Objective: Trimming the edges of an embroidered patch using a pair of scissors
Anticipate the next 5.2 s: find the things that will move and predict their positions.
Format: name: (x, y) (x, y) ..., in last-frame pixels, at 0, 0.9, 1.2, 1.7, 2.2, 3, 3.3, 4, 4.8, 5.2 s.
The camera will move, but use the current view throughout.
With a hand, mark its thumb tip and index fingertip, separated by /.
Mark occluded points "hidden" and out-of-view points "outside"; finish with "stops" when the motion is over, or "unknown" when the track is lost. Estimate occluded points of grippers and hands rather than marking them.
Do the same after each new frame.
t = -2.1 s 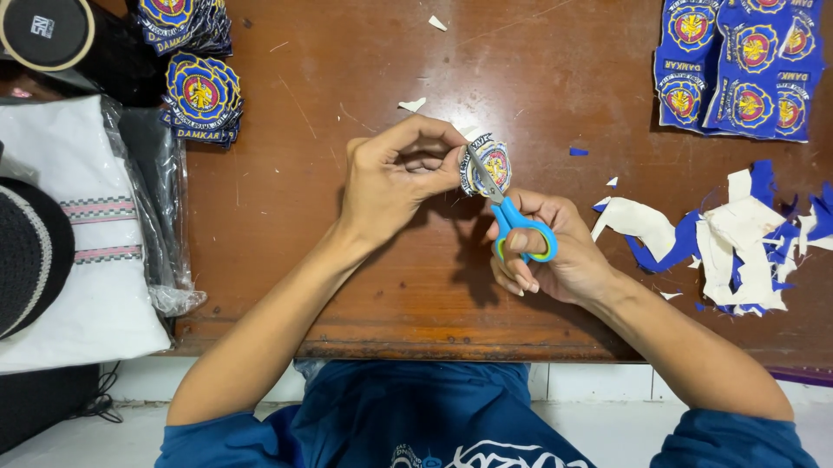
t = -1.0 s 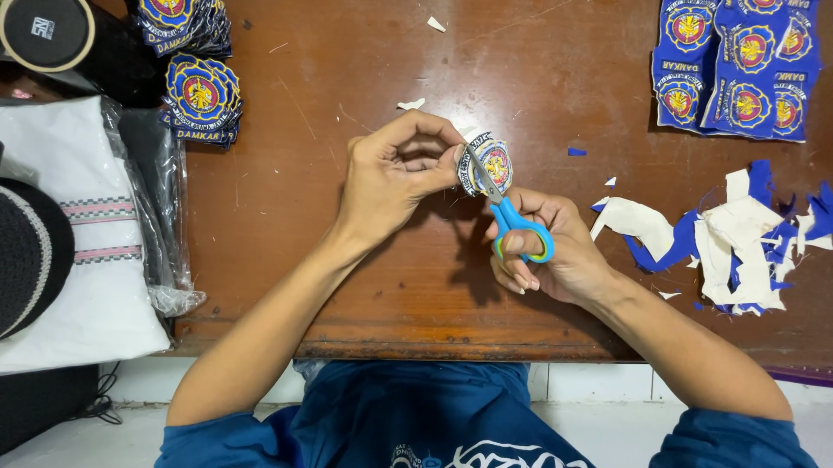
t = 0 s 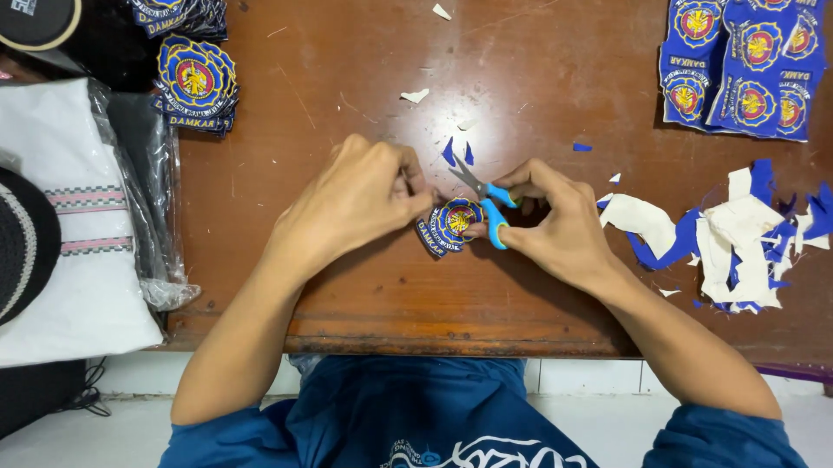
blue-handled scissors: (484, 192) (622, 138) (568, 154) (553, 178) (525, 204) (519, 210) stops
embroidered DAMKAR patch: (450, 225) (489, 194) (494, 188) (491, 187) (462, 171) (460, 179) stops
left hand: (428, 201)/(414, 197) (478, 181)/(487, 157) (472, 181)/(510, 158) (495, 177)/(491, 144) (465, 154)/(463, 137) (471, 169)/(466, 150) (473, 167)/(468, 150) (474, 167)/(468, 150) (470, 164)/(466, 148) (476, 167)/(469, 151)
right hand: (493, 231)/(492, 187) (561, 157)/(585, 133) (512, 195)/(544, 149) (507, 219)/(540, 168) (511, 267)/(524, 216) (510, 269)/(522, 225) (507, 266)/(521, 225) (501, 264)/(518, 222) (499, 265)/(516, 221) (499, 258)/(518, 221)

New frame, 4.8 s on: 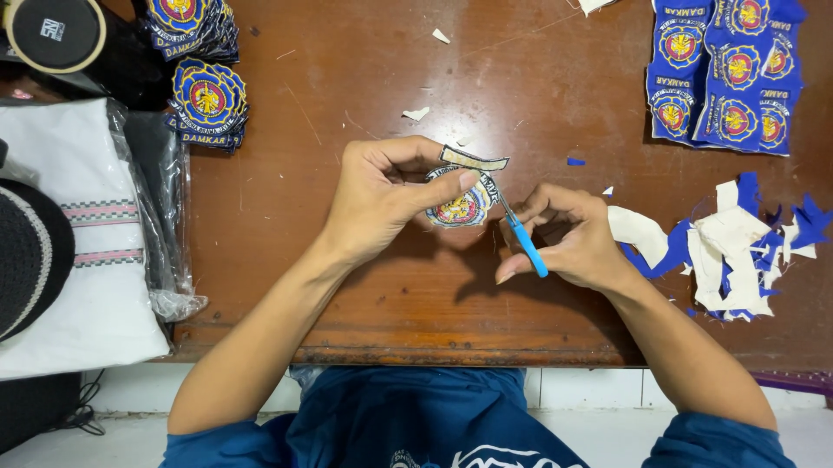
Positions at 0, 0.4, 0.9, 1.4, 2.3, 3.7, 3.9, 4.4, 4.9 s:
blue-handled scissors: (513, 220) (512, 218) (514, 220) (517, 218) (515, 219) (535, 199) (539, 197) (568, 170) (597, 156)
embroidered DAMKAR patch: (461, 190) (461, 191) (460, 189) (453, 179) (459, 175) (460, 174) (460, 171) (483, 171) (492, 172)
left hand: (469, 176)/(465, 161) (475, 179)/(469, 164) (468, 176)/(464, 161) (460, 161)/(455, 146) (475, 161)/(465, 154) (464, 157)/(456, 150) (467, 151)/(462, 138) (480, 181)/(474, 145) (482, 190)/(489, 188)
right hand: (499, 273)/(514, 231) (499, 267)/(516, 230) (501, 271)/(517, 230) (505, 275)/(519, 232) (497, 266)/(515, 230) (502, 247)/(519, 207) (508, 243)/(534, 201) (524, 201)/(557, 174) (542, 175)/(571, 161)

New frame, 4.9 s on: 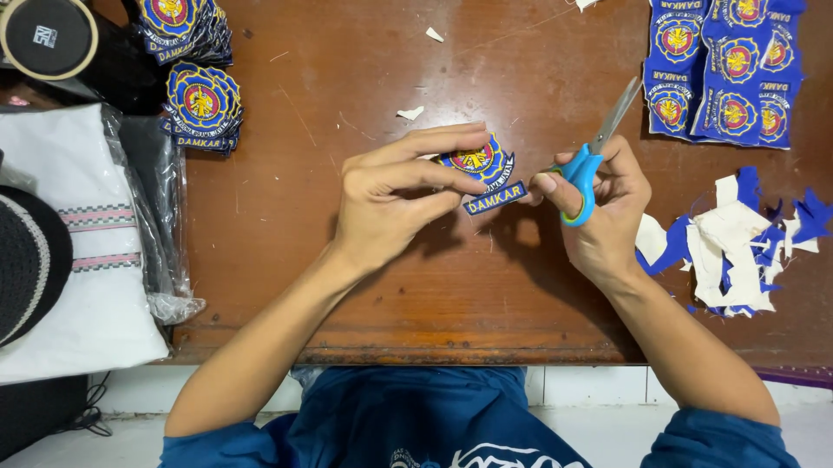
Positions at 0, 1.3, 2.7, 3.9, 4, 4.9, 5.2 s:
blue-handled scissors: (591, 153) (566, 183) (504, 227) stops
embroidered DAMKAR patch: (483, 172) (486, 207) (463, 201) stops
left hand: (474, 190)/(479, 188) (507, 212)/(501, 177) (482, 187)/(467, 183) (483, 190)/(474, 185) stops
right hand: (536, 174)/(565, 159) (521, 212)/(568, 190) (474, 269)/(497, 229) (481, 263)/(506, 231) (474, 262)/(503, 233) (479, 272)/(503, 230) (482, 267)/(505, 231)

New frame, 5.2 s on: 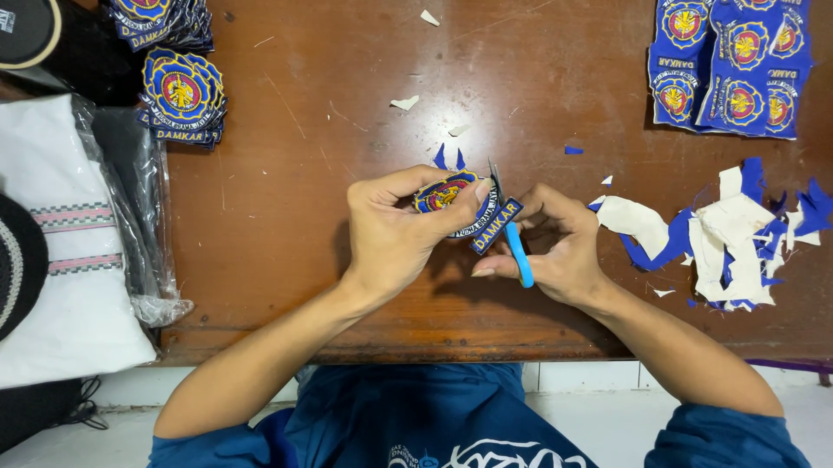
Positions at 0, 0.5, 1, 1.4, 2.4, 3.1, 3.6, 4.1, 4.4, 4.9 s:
embroidered DAMKAR patch: (466, 204) (461, 201) (454, 194) stops
left hand: (483, 191)/(474, 185) (480, 189)/(469, 181) (473, 178)/(461, 172) (470, 173)/(458, 167) stops
right hand: (481, 266)/(505, 228) (477, 274)/(499, 226) (481, 262)/(504, 228) (477, 267)/(499, 232) (477, 266)/(501, 232) (468, 264)/(496, 233) (472, 263)/(500, 230) (460, 258)/(494, 229) (460, 260)/(492, 230) (469, 258)/(500, 233)

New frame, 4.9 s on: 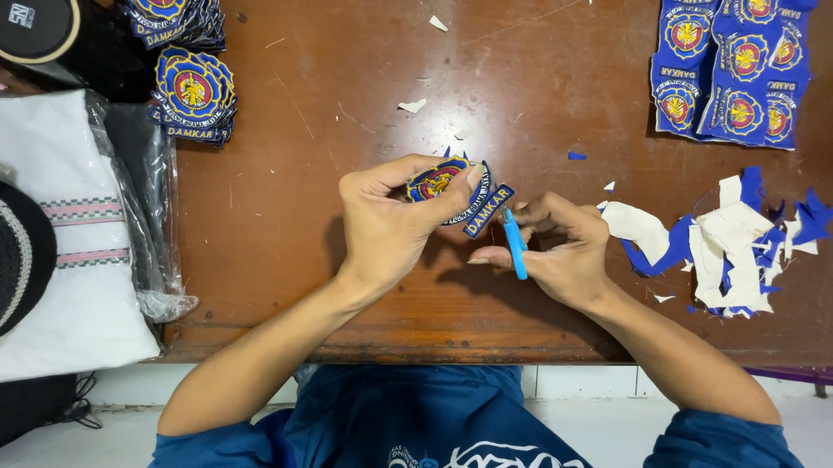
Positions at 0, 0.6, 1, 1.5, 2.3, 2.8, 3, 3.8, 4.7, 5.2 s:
blue-handled scissors: (509, 220) (509, 220) (562, 177) (595, 145) (573, 164) (514, 208) (515, 208) (550, 177) (580, 167) (588, 167)
embroidered DAMKAR patch: (459, 192) (460, 192) (466, 191) (493, 224) (485, 206) (459, 181) (459, 180) (458, 180) (505, 188) (510, 180)
left hand: (477, 176)/(462, 170) (477, 175)/(465, 169) (482, 175)/(472, 169) (511, 214)/(508, 204) (503, 201)/(500, 188) (477, 174)/(469, 164) (474, 174)/(466, 166) (481, 180)/(471, 169) (503, 208)/(498, 167) (485, 167)/(483, 131)
right hand: (474, 260)/(505, 235) (475, 257)/(505, 232) (511, 210)/(541, 188) (545, 168)/(570, 156) (527, 193)/(558, 170) (491, 254)/(513, 220) (490, 253)/(512, 224) (513, 202)/(542, 179) (528, 185)/(576, 166) (536, 183)/(590, 165)

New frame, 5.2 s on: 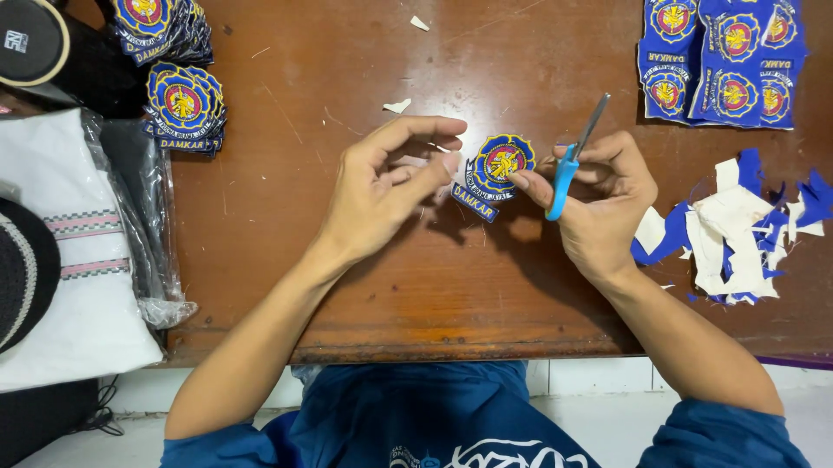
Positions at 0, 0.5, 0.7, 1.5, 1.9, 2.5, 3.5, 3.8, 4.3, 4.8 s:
blue-handled scissors: (571, 159) (549, 167) (543, 167) (489, 201) (492, 202) (490, 203) (553, 186) (562, 158) (573, 148) (533, 188)
embroidered DAMKAR patch: (495, 175) (484, 184) (478, 186) (463, 165) (466, 166) (463, 167) (462, 164) (487, 188) (498, 171) (477, 198)
left hand: (462, 163)/(460, 127) (466, 169)/(475, 161) (463, 161)/(470, 159) (443, 140)/(452, 137) (444, 139)/(453, 138) (442, 142)/(454, 141) (437, 139)/(450, 141) (469, 166)/(478, 165) (445, 198)/(419, 202) (464, 176)/(474, 173)
right hand: (521, 177)/(574, 156) (508, 186)/(550, 163) (501, 184)/(543, 165) (493, 234)/(469, 231) (508, 232)/(471, 235) (503, 235)/(471, 237) (503, 216)/(541, 191) (513, 178)/(565, 155) (528, 159)/(583, 138) (498, 191)/(539, 168)

